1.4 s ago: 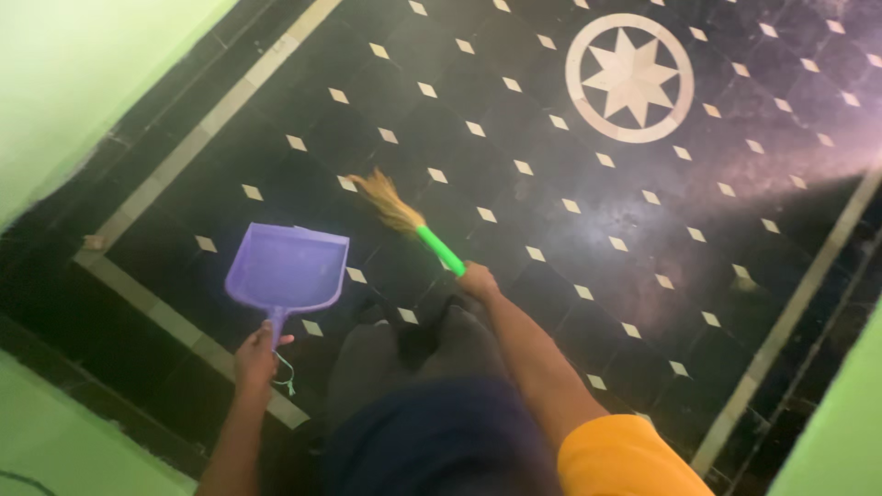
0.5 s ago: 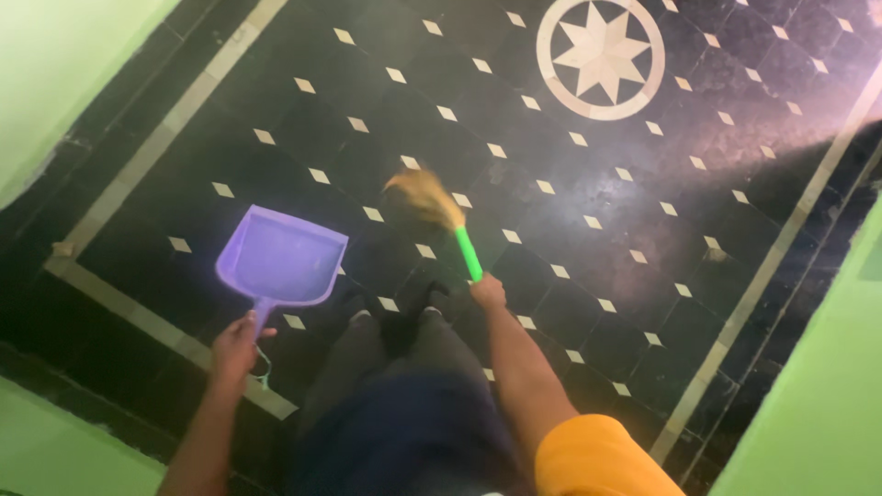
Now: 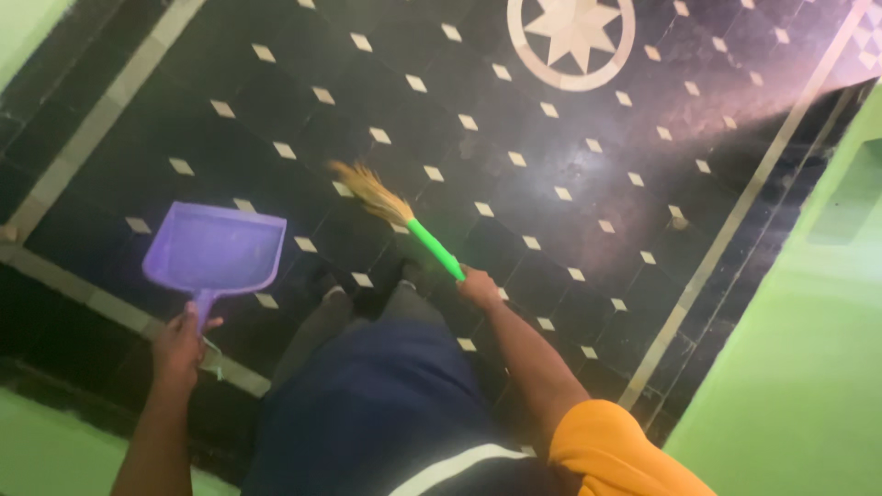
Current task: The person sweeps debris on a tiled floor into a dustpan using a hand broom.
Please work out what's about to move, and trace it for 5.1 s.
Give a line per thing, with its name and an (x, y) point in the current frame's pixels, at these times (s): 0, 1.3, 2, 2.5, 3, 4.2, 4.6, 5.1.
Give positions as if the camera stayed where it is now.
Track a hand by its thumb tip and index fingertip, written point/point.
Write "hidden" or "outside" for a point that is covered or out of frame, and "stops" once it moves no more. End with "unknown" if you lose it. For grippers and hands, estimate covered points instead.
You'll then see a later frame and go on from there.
green-handled hand broom: (411, 222) (548, 198) (489, 231) (546, 230) (524, 239) (605, 163) (582, 175) (595, 165)
purple plastic dustpan: (215, 254) (309, 158) (349, 84) (355, 68) (432, 90) (480, 34) (452, 42) (471, 17)
left hand: (192, 305)/(207, 309) (276, 195)/(278, 211) (294, 93)/(296, 109) (305, 65)/(302, 86) (383, 75)/(373, 94) (441, 12)/(434, 31) (412, 16)/(406, 35) outside/(422, 17)
right hand: (457, 281)/(459, 262) (533, 269)/(542, 260) (470, 236)/(469, 239) (490, 266)/(492, 264) (484, 243)/(479, 248) (534, 187)/(538, 191) (537, 177)/(534, 179) (524, 170)/(526, 177)

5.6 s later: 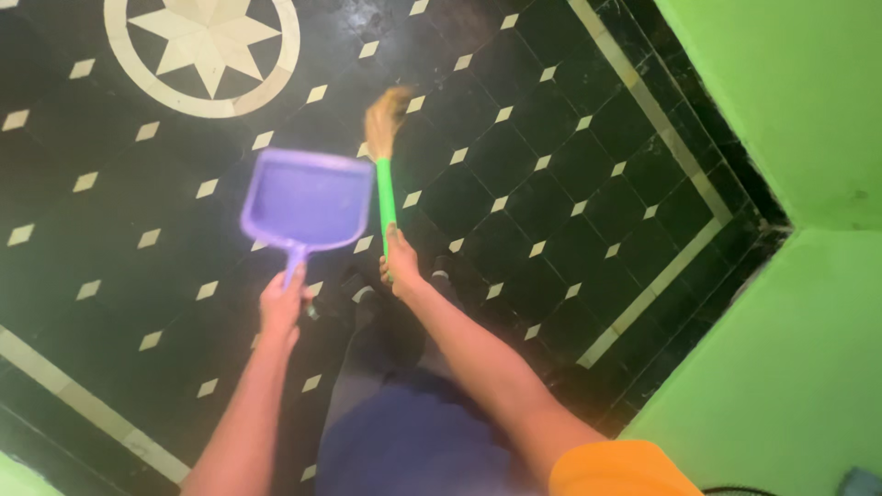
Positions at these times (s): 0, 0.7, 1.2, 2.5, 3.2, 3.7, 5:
green-handled hand broom: (382, 164) (391, 265) (314, 102) (222, 200) (225, 240) (266, 215) (255, 193)
purple plastic dustpan: (307, 205) (381, 169) (329, 210) (563, 266) (511, 261) (575, 313) (442, 164)
left hand: (300, 268)/(305, 276) (335, 239)/(370, 260) (345, 238)/(358, 243) (233, 300)/(229, 313) (227, 322)/(211, 326) (246, 280)/(233, 284) (253, 254)/(244, 253)
right hand: (394, 223)/(387, 233) (393, 229)/(384, 236) (377, 266)/(365, 272) (549, 293)/(541, 306) (511, 318)/(515, 329) (553, 362)/(555, 372) (440, 213)/(446, 211)

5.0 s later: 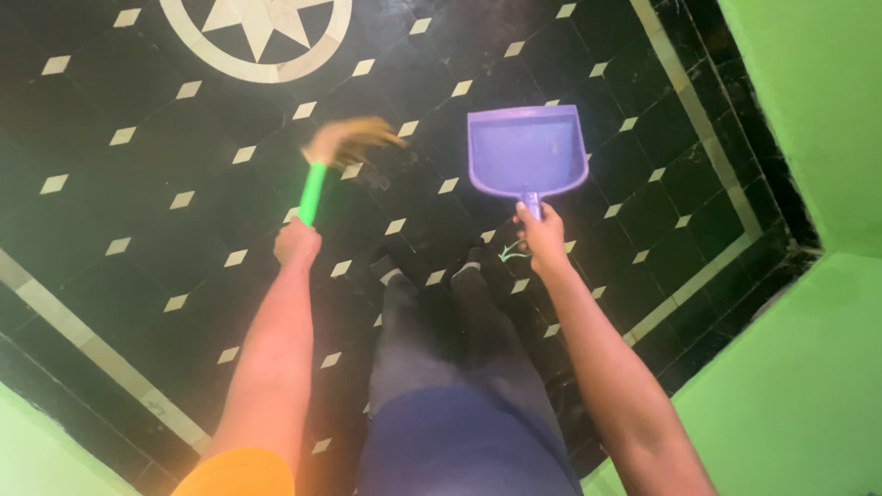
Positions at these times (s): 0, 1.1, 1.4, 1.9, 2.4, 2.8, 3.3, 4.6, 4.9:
green-handled hand broom: (318, 165) (365, 90) (314, 90) (290, 184) (232, 150) (248, 256) (207, 281) (96, 229) (89, 218)
purple plastic dustpan: (528, 156) (540, 180) (541, 174) (512, 175) (512, 200) (498, 225) (471, 283) (379, 293) (381, 292)
left hand: (311, 228)/(301, 226) (337, 185)/(323, 162) (314, 159)/(305, 148) (255, 285)/(243, 259) (240, 261)/(217, 238) (234, 321)/(225, 307) (185, 394)/(167, 368) (108, 315)/(114, 310) (117, 344)/(120, 340)
right hand: (520, 206)/(523, 204) (525, 230)/(526, 230) (526, 228)/(528, 226) (502, 231)/(503, 229) (499, 252)/(501, 250) (485, 275)/(486, 272) (459, 335)/(462, 329) (360, 352)/(365, 347) (359, 335)/(361, 334)

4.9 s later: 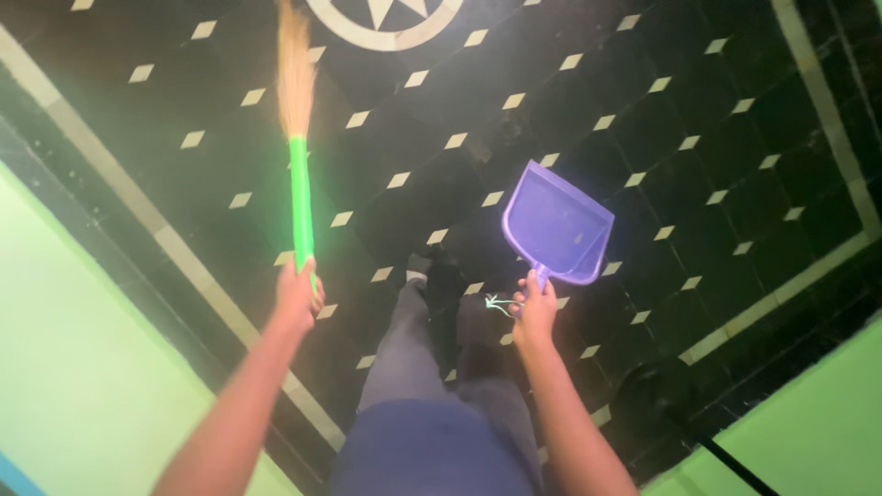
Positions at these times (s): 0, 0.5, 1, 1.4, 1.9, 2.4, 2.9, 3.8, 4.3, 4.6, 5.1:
green-handled hand broom: (298, 141) (335, 135) (338, 195) (330, 174) (280, 167) (309, 198) (200, 148) (212, 219) (116, 151) (81, 184) (46, 120)
purple plastic dustpan: (557, 229) (572, 233) (554, 264) (548, 309) (519, 335) (443, 306) (438, 333) (377, 349) (344, 326) (290, 304) (289, 308)
left hand: (311, 261)/(309, 258) (321, 220)/(316, 213) (294, 247)/(285, 228) (276, 263)/(266, 235) (254, 240)/(246, 225) (234, 266)/(232, 238) (143, 253)/(135, 220) (130, 267)/(137, 245) (35, 223)/(43, 202) (6, 230)/(13, 212) outside
right hand: (532, 270)/(530, 271) (536, 280)/(535, 280) (521, 312)/(520, 312) (507, 352)/(508, 351) (474, 374)/(474, 372) (396, 352)/(398, 349) (388, 365)/(392, 362) (325, 386)/(328, 389) (288, 361)/(292, 361) (239, 344)/(244, 345) (235, 348)/(240, 349)

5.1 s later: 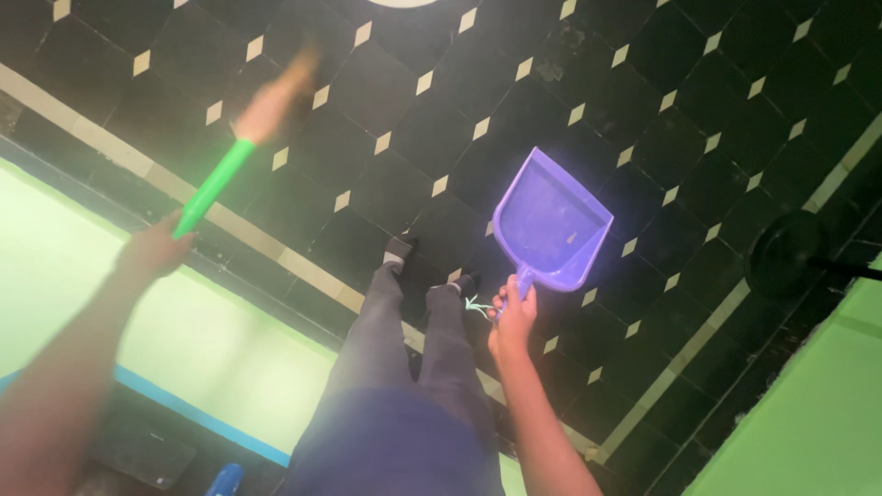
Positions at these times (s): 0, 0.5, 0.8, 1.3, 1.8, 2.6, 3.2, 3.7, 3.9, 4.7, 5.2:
green-handled hand broom: (244, 145) (182, 137) (254, 147) (176, 92) (283, 167) (113, 208) (252, 138) (307, 90) (295, 107) (344, 86) (365, 29)
purple plastic dustpan: (551, 225) (516, 215) (514, 209) (506, 211) (496, 91) (492, 171) (484, 155) (499, 165) (508, 168) (594, 135) (692, 127)
left hand: (191, 236)/(183, 209) (159, 230)/(146, 210) (178, 232)/(178, 215) (164, 201)/(151, 177) (238, 232)/(234, 217) (113, 255)/(102, 255) (244, 213)/(240, 206) (248, 166)/(244, 145) (259, 168)/(255, 153) (306, 151)/(299, 139) (322, 126)/(309, 107)
right hand: (513, 278)/(513, 280) (482, 275)/(483, 276) (478, 268)/(480, 270) (471, 261)/(473, 262) (464, 158)/(464, 159) (464, 225)/(465, 224) (454, 217)/(457, 217) (465, 224)/(467, 224) (469, 228)/(471, 227) (541, 205)/(543, 201) (627, 192)/(624, 189)

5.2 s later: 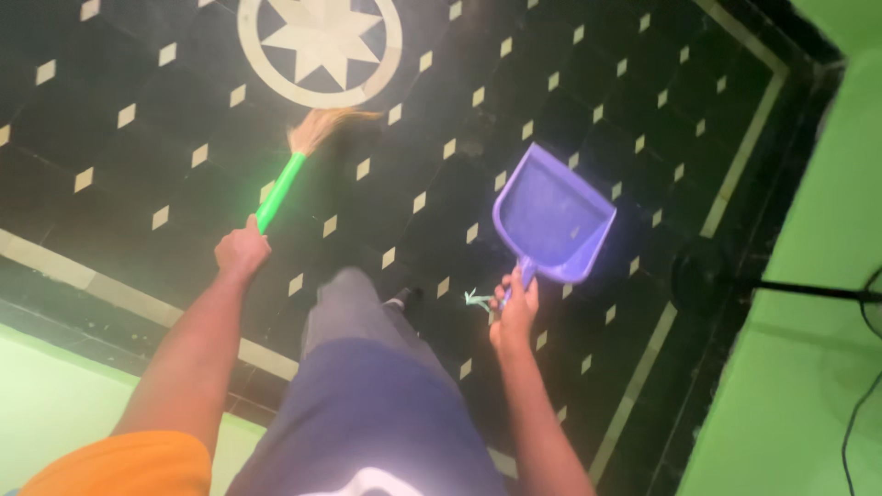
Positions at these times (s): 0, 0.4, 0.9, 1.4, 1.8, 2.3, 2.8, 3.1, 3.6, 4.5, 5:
green-handled hand broom: (298, 157) (290, 125) (320, 56) (227, 37) (321, 55) (302, 16) (388, 35) outside outside outside outside
purple plastic dustpan: (553, 218) (542, 148) (501, 41) (481, 63) (465, 52) (551, 69) outside outside outside outside outside
left hand: (267, 239)/(254, 223) (276, 182)/(269, 178) (275, 137)/(265, 122) (220, 115)/(207, 113) (283, 123)/(271, 113) (306, 80)/(299, 80) (344, 85)/(334, 71) (315, 42)/(306, 40) (335, 29)/(324, 23) (372, 8)/outside outside
right hand: (518, 270)/(517, 266) (508, 195)/(508, 196) (480, 88)/(478, 91) (465, 104)/(463, 109) (452, 96)/(450, 100) (535, 107)/(532, 111) (524, 34)/(521, 39) (531, 8)/(529, 13) (517, 2)/(515, 9) (536, 5)/(532, 13) outside

